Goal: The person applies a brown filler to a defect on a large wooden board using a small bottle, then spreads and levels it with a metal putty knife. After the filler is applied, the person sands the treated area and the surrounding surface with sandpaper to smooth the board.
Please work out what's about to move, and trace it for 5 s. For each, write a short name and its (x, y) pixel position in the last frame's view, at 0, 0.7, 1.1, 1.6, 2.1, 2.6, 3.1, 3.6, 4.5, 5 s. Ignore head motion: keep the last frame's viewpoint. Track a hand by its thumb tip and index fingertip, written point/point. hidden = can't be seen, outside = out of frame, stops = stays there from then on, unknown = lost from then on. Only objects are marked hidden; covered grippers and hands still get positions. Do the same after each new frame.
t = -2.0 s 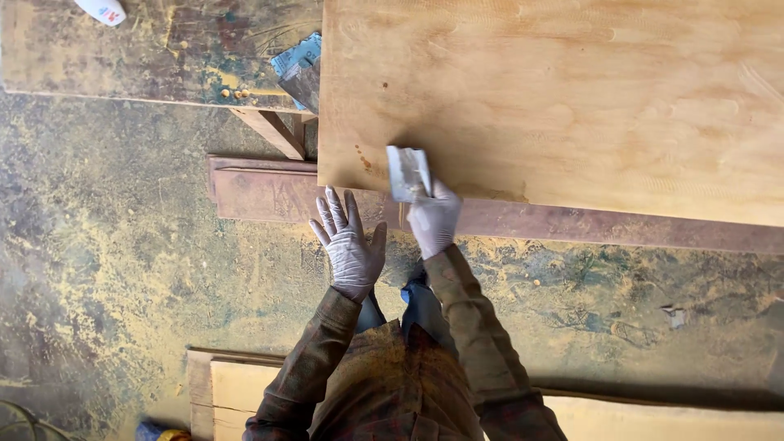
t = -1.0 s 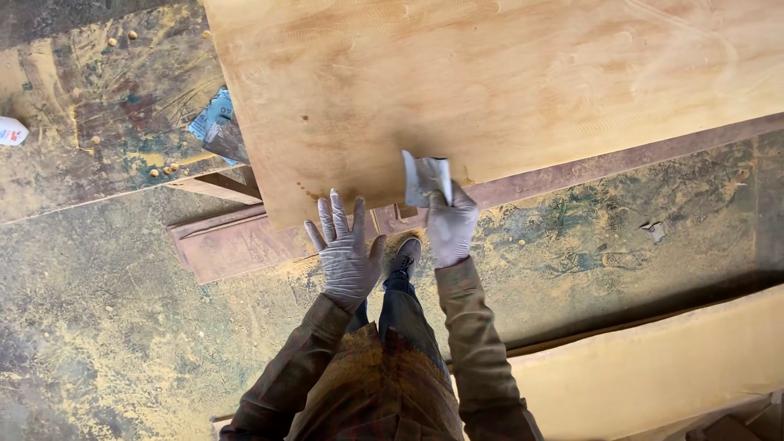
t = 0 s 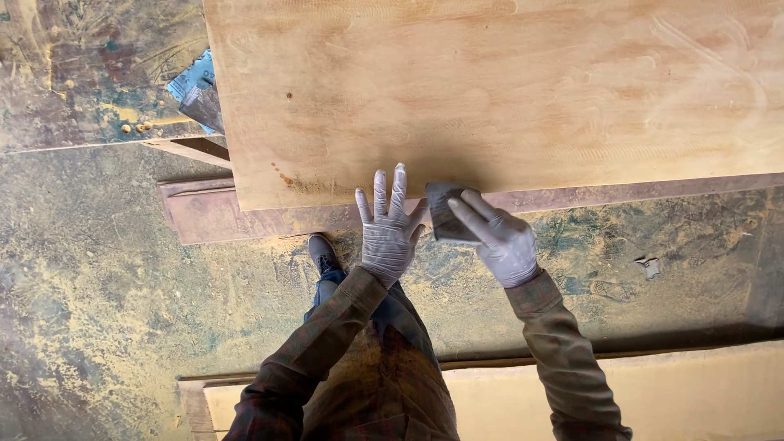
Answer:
wide metal putty knife: (451, 211) (431, 183) (505, 172) (455, 216) (483, 183) (521, 181) (354, 146) (205, 136) (179, 130) (183, 138)
left hand: (421, 228)/(428, 199) (403, 237)/(401, 208) (398, 240)/(394, 212) (394, 241)/(388, 215) (393, 240)/(384, 210) (358, 233)/(345, 201) (210, 179)/(159, 145) (133, 156)/(113, 103) (146, 160)/(142, 113) (57, 114)/(97, 73)
right hand: (482, 225)/(452, 205) (446, 196)/(441, 178) (501, 192)/(499, 189) (488, 225)/(453, 208) (485, 196)/(481, 195) (529, 194)/(528, 169) (356, 164)/(352, 167) (203, 149)/(200, 149) (177, 142)/(175, 144) (178, 152)/(174, 148)

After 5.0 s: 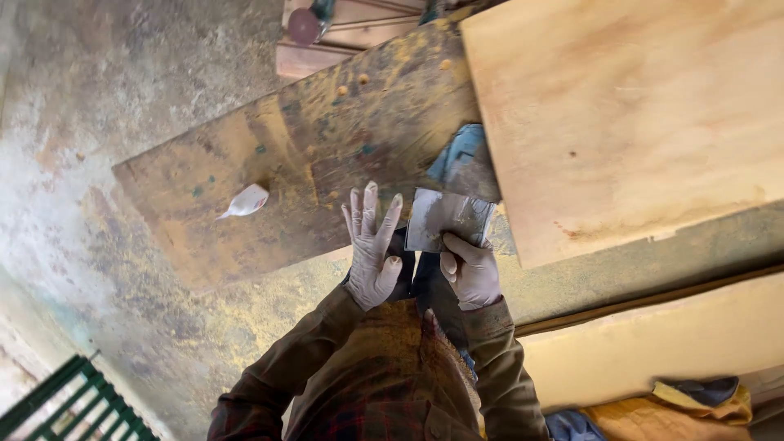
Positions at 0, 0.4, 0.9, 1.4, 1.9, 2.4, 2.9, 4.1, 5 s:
wide metal putty knife: (448, 222) (674, 257) outside outside (777, 204) (751, 217) (737, 233) outside (359, 168)
left hand: (402, 257)/(396, 198) (564, 247)/(573, 190) (610, 266)/(634, 214) (616, 257)/(629, 205) (613, 248)/(624, 198) (584, 230)/(590, 180) (544, 214)/(551, 172) (488, 246)/(493, 209) (275, 229)/(205, 217)
right hand: (449, 237)/(445, 233) (646, 271)/(651, 277) (759, 254)/(767, 260) (778, 243)/outside (767, 218)/(778, 200) (745, 232)/(752, 212) (706, 244)/(706, 250) outside (364, 199)/(384, 178)

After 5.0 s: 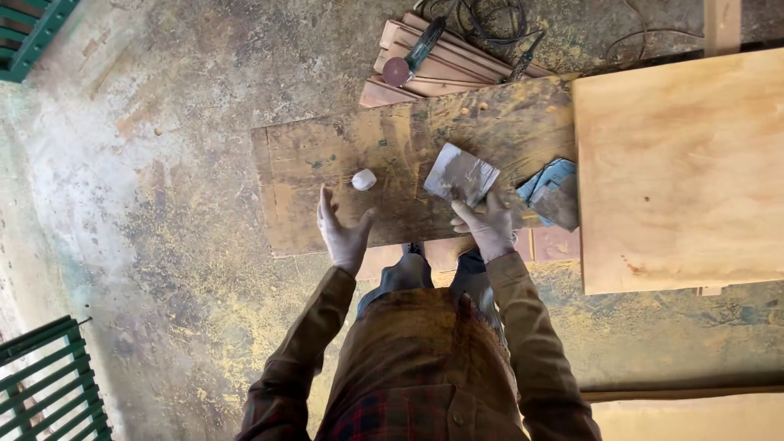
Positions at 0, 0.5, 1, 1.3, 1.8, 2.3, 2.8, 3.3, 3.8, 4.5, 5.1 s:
small white glue bottle: (364, 180) (373, 189) (537, 226) (590, 237) (641, 246) (621, 266) (632, 290) (630, 304) (643, 296) hidden hidden
left hand: (373, 211)/(322, 185) (382, 192)/(370, 185) (543, 239)/(538, 220) (596, 249)/(597, 225) (684, 260)/(691, 248) (659, 262)/(666, 257) (663, 284)/(678, 278) (657, 323)/(650, 301) (662, 306)/(662, 290) (664, 310)/(680, 294) (663, 305)/(676, 292)
right hand: (458, 202)/(473, 191) (643, 224)/(652, 218) (630, 204)/(637, 199) (675, 226)/(672, 222) (702, 259)/(703, 243) (659, 266)/(666, 249) (662, 277)/(666, 271) (701, 307)/(690, 301) (699, 297)/(688, 289) (700, 288)/(692, 279) (696, 289)/(693, 280)

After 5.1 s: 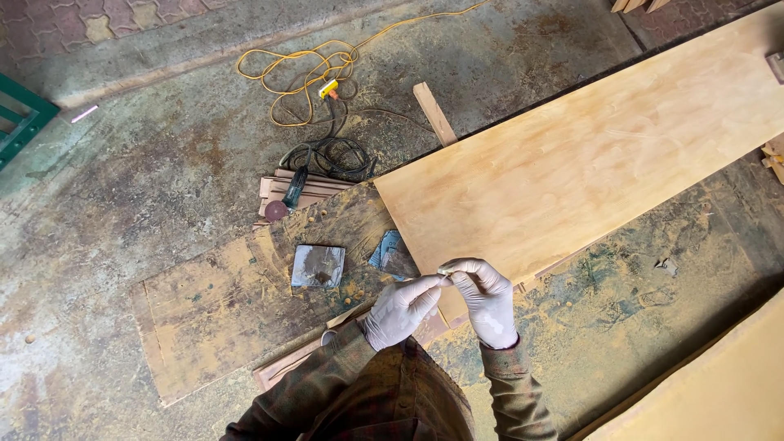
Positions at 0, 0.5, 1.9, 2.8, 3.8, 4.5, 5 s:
small white glue bottle: hidden hidden (607, 369) outside outside outside outside
left hand: (438, 292)/(447, 282) (439, 293)/(447, 284) (636, 357)/(643, 366) outside outside outside outside
right hand: (454, 275)/(449, 269) (454, 279)/(449, 275) (677, 351)/(664, 344) outside outside outside outside

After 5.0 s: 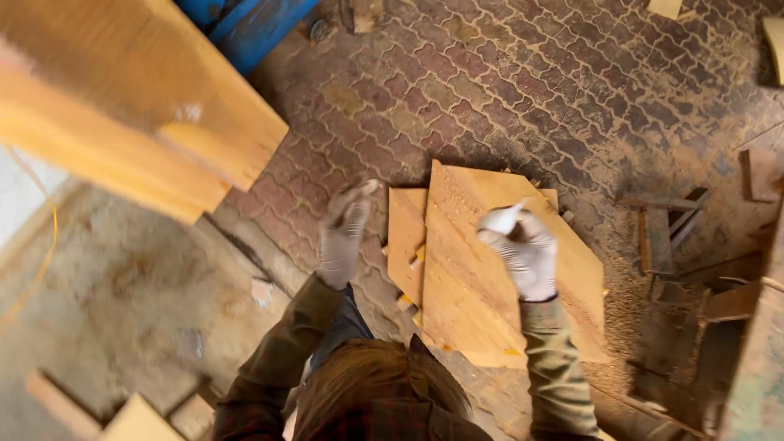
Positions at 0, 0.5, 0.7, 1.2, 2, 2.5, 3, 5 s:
small white glue bottle: (500, 220) (516, 22) outside outside outside outside hidden hidden
left hand: (368, 206)/(370, 187) (407, 15)/(418, 17) outside outside outside outside outside outside
right hand: (481, 238)/(492, 217) (508, 27)/(521, 18) outside outside outside outside outside outside

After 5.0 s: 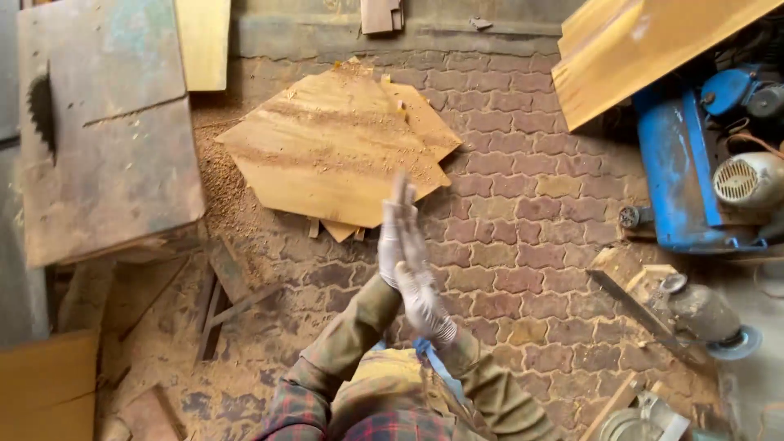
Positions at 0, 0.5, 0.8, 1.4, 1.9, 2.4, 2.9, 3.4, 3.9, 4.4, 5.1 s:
left hand: (394, 212)/(408, 180) (490, 42)/(499, 43) outside outside outside outside outside outside outside outside outside
right hand: (413, 259)/(408, 210) (543, 37)/(531, 14) outside outside outside outside outside outside outside outside outside

